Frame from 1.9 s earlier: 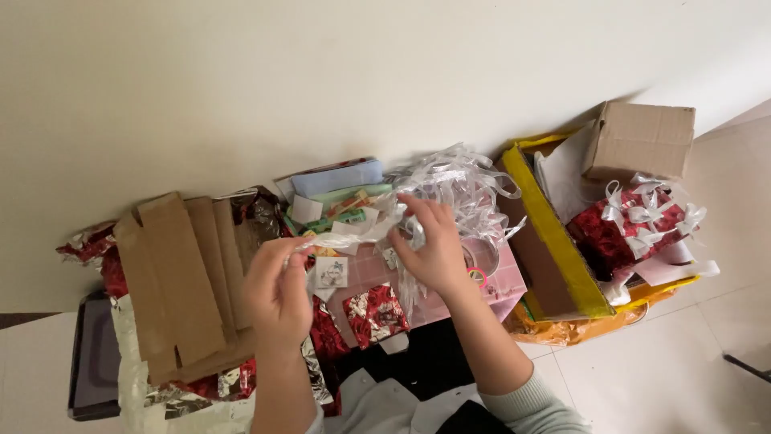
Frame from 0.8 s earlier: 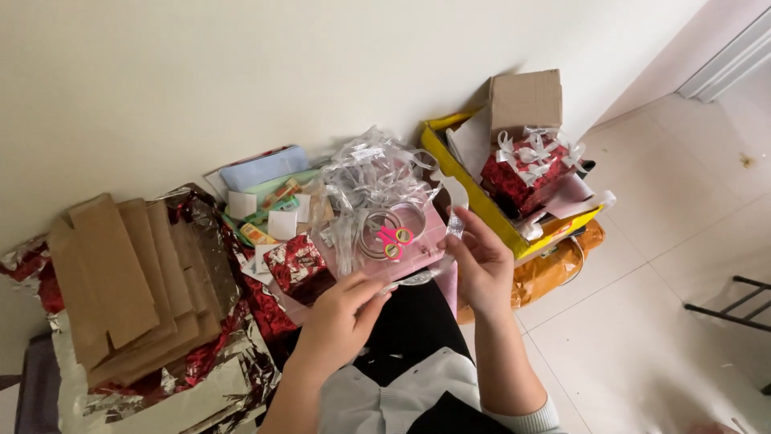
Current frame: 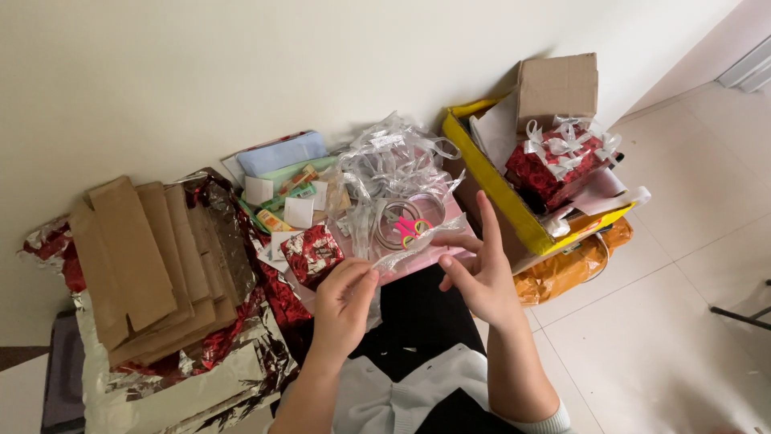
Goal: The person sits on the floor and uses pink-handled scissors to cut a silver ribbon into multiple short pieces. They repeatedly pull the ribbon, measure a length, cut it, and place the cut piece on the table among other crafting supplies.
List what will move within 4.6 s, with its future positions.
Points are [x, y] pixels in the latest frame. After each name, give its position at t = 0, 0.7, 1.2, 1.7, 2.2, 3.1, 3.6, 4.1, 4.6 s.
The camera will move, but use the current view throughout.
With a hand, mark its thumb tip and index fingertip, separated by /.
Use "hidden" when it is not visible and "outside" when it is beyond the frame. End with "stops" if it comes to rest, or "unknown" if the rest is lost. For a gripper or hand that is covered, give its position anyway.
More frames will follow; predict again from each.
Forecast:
silver ribbon strip: [395, 257] [403, 275] [406, 279] [400, 269] [400, 267] [408, 274] [416, 275] [419, 284] [413, 282]
left hand: [375, 271]/[392, 272] [393, 284]/[408, 279] [396, 299]/[395, 313] [392, 278]/[392, 294] [394, 280]/[396, 268] [406, 293]/[396, 294] [407, 310]/[389, 311] [407, 324]/[401, 315] [395, 313]/[409, 305]
right hand: [442, 259]/[484, 194] [408, 270]/[406, 268] [416, 258]/[419, 265] [394, 274]/[388, 269] [400, 262]/[403, 273] [415, 255]/[413, 253] [427, 240]/[434, 240] [443, 222]/[446, 227] [456, 225]/[450, 220]

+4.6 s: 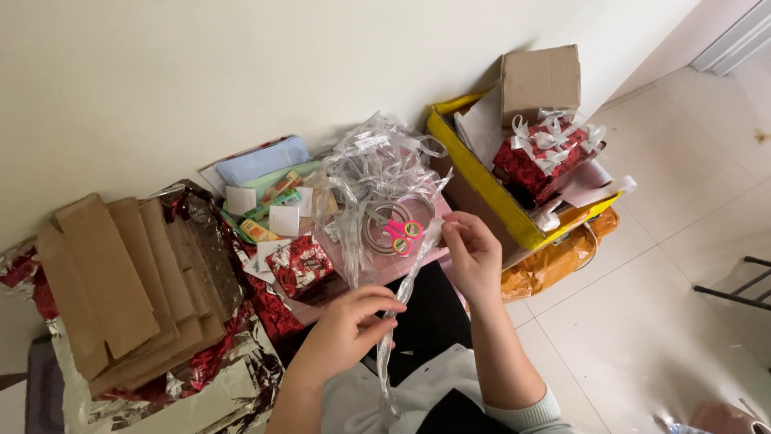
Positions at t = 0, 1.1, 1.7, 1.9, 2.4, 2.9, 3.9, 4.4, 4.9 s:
silver ribbon strip: [407, 287] [395, 284] [396, 281] [397, 278] [401, 281] [400, 282] [398, 256] [393, 254] [393, 268]
left hand: [391, 320]/[405, 311] [391, 293]/[399, 282] [391, 282]/[392, 277] [392, 281]/[391, 277] [397, 283]/[391, 277] [395, 276]/[375, 288] [397, 266]/[391, 284] [396, 272]/[395, 280] [390, 275]/[390, 286]
right hand: [448, 225]/[442, 220] [404, 278]/[415, 263] [402, 283]/[410, 274] [405, 275]/[414, 273] [409, 270]/[409, 279] [407, 273]/[405, 284] [408, 274]/[396, 292] [405, 268]/[405, 296] [423, 263]/[404, 296]

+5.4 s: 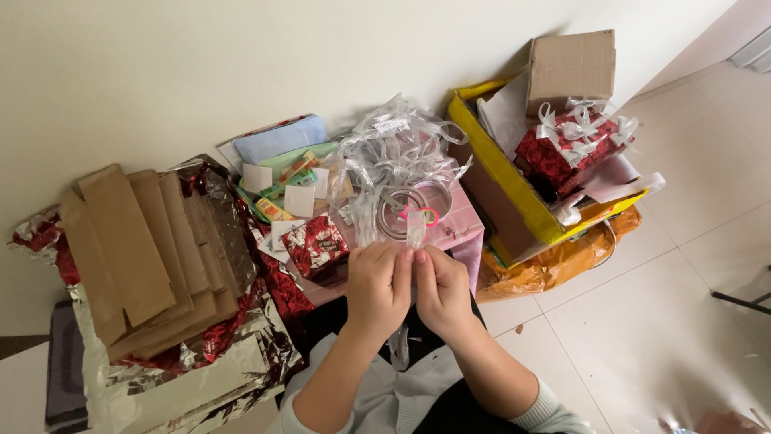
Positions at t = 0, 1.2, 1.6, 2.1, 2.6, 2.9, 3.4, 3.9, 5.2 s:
silver ribbon strip: [414, 241] [421, 259] [425, 257] [441, 254] [431, 270] [423, 249] [423, 248] [415, 247] [408, 255]
left hand: [412, 248]/[407, 271] [410, 275]/[399, 291] [425, 283]/[415, 282] [427, 279]/[422, 285] [430, 274]/[431, 281] [421, 274]/[423, 277] [416, 259]/[405, 273] [418, 265]/[415, 279] [414, 279]/[404, 294]
right hand: [425, 249]/[418, 282] [438, 254]/[429, 286] [437, 252]/[424, 282] [436, 263]/[420, 281] [446, 256]/[435, 276] [438, 269]/[433, 283] [425, 269]/[413, 289] [448, 278]/[432, 293] [433, 275]/[438, 302]

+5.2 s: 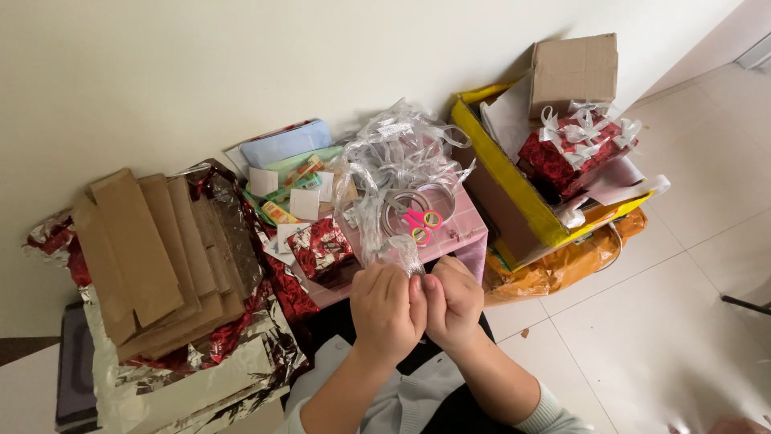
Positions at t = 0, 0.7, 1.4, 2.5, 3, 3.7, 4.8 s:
silver ribbon strip: [408, 256] [424, 276] [402, 275] [367, 264] [378, 247] [430, 294] [450, 285]
left hand: [414, 278]/[404, 294] [423, 284]/[410, 303] [385, 258]/[388, 284] [333, 247]/[344, 258] [395, 265]/[397, 263] [412, 316]/[409, 327] [397, 336]/[385, 349]
right hand: [432, 274]/[438, 302] [433, 284]/[434, 301] [413, 301]/[422, 314] [440, 305]/[438, 302] [412, 319]/[416, 285] [421, 300]/[407, 276] [508, 235]/[503, 232]

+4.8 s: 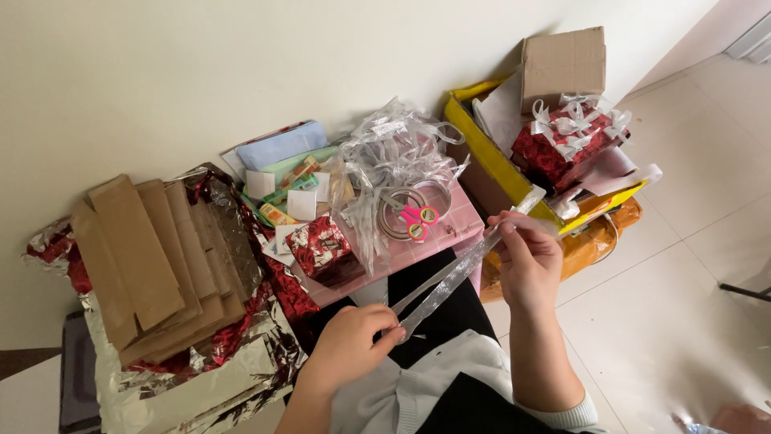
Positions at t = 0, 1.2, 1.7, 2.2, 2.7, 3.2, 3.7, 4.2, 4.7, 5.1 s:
silver ribbon strip: [452, 277] [424, 257] [411, 267] [416, 268] [421, 266] [417, 256] [413, 256] [402, 257] [392, 295] [393, 294]
left hand: [400, 330]/[389, 342] [394, 340]/[384, 349] [387, 348]/[391, 335] [381, 354]/[383, 366] [384, 369]/[386, 376] [361, 342]/[362, 324] [362, 335]/[370, 328] [333, 322]/[341, 309] [361, 301]/[366, 297] [383, 291]/[374, 281]
right hand: [507, 225]/[501, 223] [451, 193]/[462, 185] [435, 193]/[416, 183] [446, 180]/[451, 172] [467, 165]/[475, 158] [479, 166]/[485, 166] [471, 181]/[476, 177] [468, 184]/[475, 182] [395, 244]/[387, 239] [382, 299]/[370, 287]

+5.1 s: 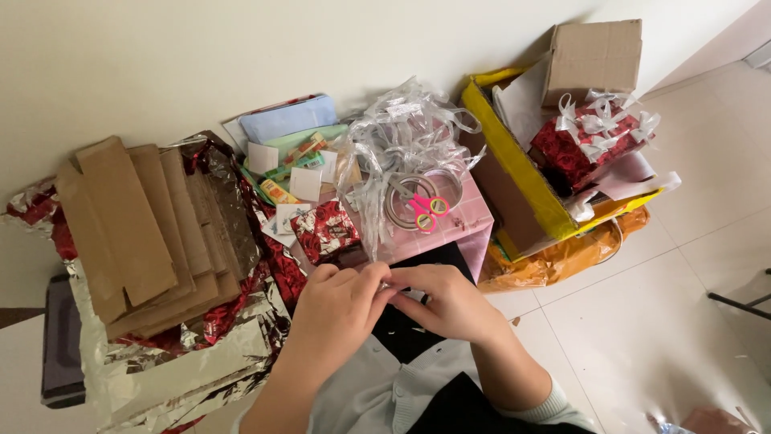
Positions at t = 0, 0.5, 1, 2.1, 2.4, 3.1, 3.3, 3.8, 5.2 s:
silver ribbon strip: [404, 293] [401, 273] [415, 245] [404, 265] [400, 265] [406, 262] [409, 260] [406, 271] [445, 259]
pink-handled scissors: [424, 209] [424, 209] [419, 198] [490, 241] [487, 244] [448, 245] [452, 245] [442, 212] [431, 200]
left hand: [392, 288]/[384, 277] [406, 290]/[408, 276] [417, 238]/[428, 240] [408, 258]/[413, 238] [406, 261]/[409, 248] [411, 269]/[414, 270] [411, 272]/[413, 269] [411, 270]/[416, 271] [429, 276]/[432, 267]
right hand: [391, 297]/[380, 283] [397, 282]/[400, 270] [434, 227]/[416, 211] [505, 269]/[500, 235] [505, 270]/[497, 237] [470, 253]/[457, 238] [481, 251]/[464, 237] [453, 220]/[442, 203] [469, 254]/[463, 216]

